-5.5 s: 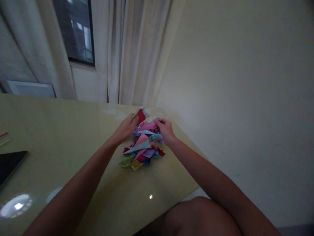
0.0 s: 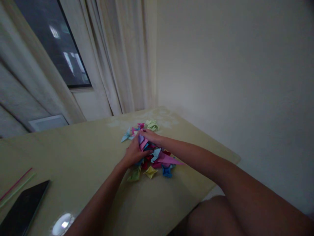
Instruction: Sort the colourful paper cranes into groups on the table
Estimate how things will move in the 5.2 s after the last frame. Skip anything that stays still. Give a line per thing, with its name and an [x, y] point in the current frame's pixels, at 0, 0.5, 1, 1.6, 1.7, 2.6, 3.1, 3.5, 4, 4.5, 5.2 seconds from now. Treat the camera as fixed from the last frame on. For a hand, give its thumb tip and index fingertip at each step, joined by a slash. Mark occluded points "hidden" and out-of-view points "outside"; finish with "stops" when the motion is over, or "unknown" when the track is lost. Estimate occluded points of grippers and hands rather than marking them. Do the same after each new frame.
pile of colourful origami: [149, 153] [146, 148] [149, 152] [146, 147] [145, 143] [145, 152] [146, 155] [143, 153] [142, 154] [146, 158] [142, 153]
left hand: [151, 149]/[140, 132] [137, 133]/[131, 122] unknown

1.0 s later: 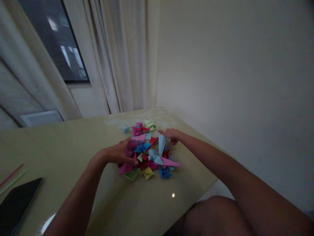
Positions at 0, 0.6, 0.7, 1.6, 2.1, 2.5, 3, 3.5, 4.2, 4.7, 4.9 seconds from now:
pile of colourful origami: [147, 152] [145, 146] [144, 143] [142, 152] [144, 154] [141, 153] [140, 154] [143, 157] [141, 152] [139, 158] [140, 160]
right hand: [157, 130]/[165, 136] [138, 129]/[139, 130] [139, 125]/[141, 125] [149, 126]/[151, 120] [136, 127]/[137, 133] [127, 130]/[128, 127] [147, 126]/[147, 125] [147, 134]/[147, 144] [137, 127]/[138, 120] [148, 126]/[148, 119] [150, 129]/[152, 126]

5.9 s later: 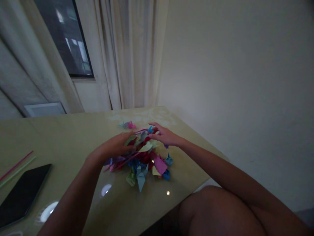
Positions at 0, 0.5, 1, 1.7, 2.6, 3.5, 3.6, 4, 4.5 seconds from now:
pile of colourful origami: [143, 153] [143, 156] [139, 134] [127, 151] [113, 156] [111, 155] [108, 155] [94, 156] [93, 154]
purple paper crane: [165, 145] [165, 145] [165, 145] [165, 145] [165, 145] [165, 145] [160, 148] [137, 161] [136, 162]
left hand: [135, 146]/[139, 133] [146, 169]/[137, 143] [129, 138]/[127, 133] [174, 185]/[176, 170] [141, 173]/[148, 162] [141, 168]/[144, 161] [132, 163]/[136, 159] [116, 158]/[118, 152] [134, 162]/[137, 160]
right hand: [148, 135]/[148, 124] [149, 146]/[149, 141] [147, 121]/[144, 120] unknown

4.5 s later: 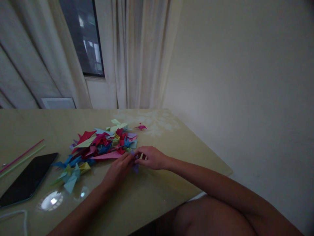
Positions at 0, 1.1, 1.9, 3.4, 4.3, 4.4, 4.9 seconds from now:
pile of colourful origami: [96, 148] [96, 148] [96, 148] [96, 148] [94, 149] [91, 148] [90, 148]
purple paper crane: [135, 161] [154, 141] [157, 141] hidden [158, 139] stops
blue paper crane: [128, 144] hidden [141, 151] [147, 140] stops
small green paper crane: hidden [127, 153] hidden [133, 151] [149, 160] [150, 159] [149, 166]
left hand: [133, 161]/[136, 160] [122, 149]/[126, 146] [131, 156]/[138, 155] [133, 154]/[133, 144] [133, 146]/[138, 140] [130, 142]/[134, 138] [142, 130]/[142, 128]
right hand: [136, 162]/[134, 158] [158, 142]/[156, 142] [157, 139]/[155, 135] [147, 139]/[145, 136] [150, 160]/[150, 158] [152, 158]/[152, 157] [150, 165]/[151, 164]

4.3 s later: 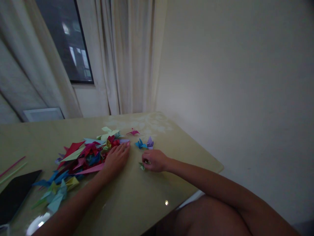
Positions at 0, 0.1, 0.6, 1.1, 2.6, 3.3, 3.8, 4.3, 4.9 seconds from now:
small green paper crane: [142, 166] [144, 164] [143, 172] [141, 175] [146, 162] [148, 157] [139, 151] [150, 158] [153, 156]
magenta paper crane: [133, 132] [133, 132] [136, 133] [142, 135] [137, 137] stops
purple and pink folded paper plane: [125, 141] [123, 141] [121, 140] [119, 140] [119, 155] [123, 156] [119, 154] [127, 161] [128, 160]
left hand: [126, 153]/[131, 146] [122, 149]/[127, 144] [135, 135]/[135, 133] [139, 139]/[142, 135] [122, 165]/[121, 165] [115, 159]/[116, 156] [108, 154]/[107, 148] [120, 163]/[122, 158] [118, 169]/[123, 168]
right hand: [144, 165]/[144, 164] [145, 164]/[146, 162] [144, 171]/[145, 169] [141, 175]/[142, 173] [145, 164]/[145, 160] [150, 155]/[151, 157] [141, 149]/[141, 150] [151, 156]/[152, 157] [154, 154]/[155, 155]

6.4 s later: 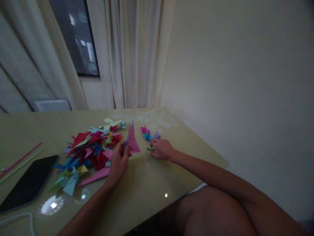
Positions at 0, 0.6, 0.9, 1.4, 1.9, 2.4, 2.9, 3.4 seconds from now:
purple and pink folded paper plane: [132, 140] [134, 140] [135, 142] [141, 147] [143, 142] [139, 153] [146, 167] [144, 177]
left hand: [130, 145]/[129, 143] [133, 147]/[131, 145] [133, 147]/[130, 146] [132, 151]/[134, 148] [140, 157]/[143, 151] [140, 153]/[138, 151] [119, 155]/[115, 154] unknown
right hand: [150, 150]/[152, 148] [150, 147]/[150, 147] [151, 147]/[151, 147] [143, 143]/[145, 145] [139, 145]/[142, 146] [139, 147]/[142, 152] [153, 168]/[152, 166] [148, 183]/[150, 174]

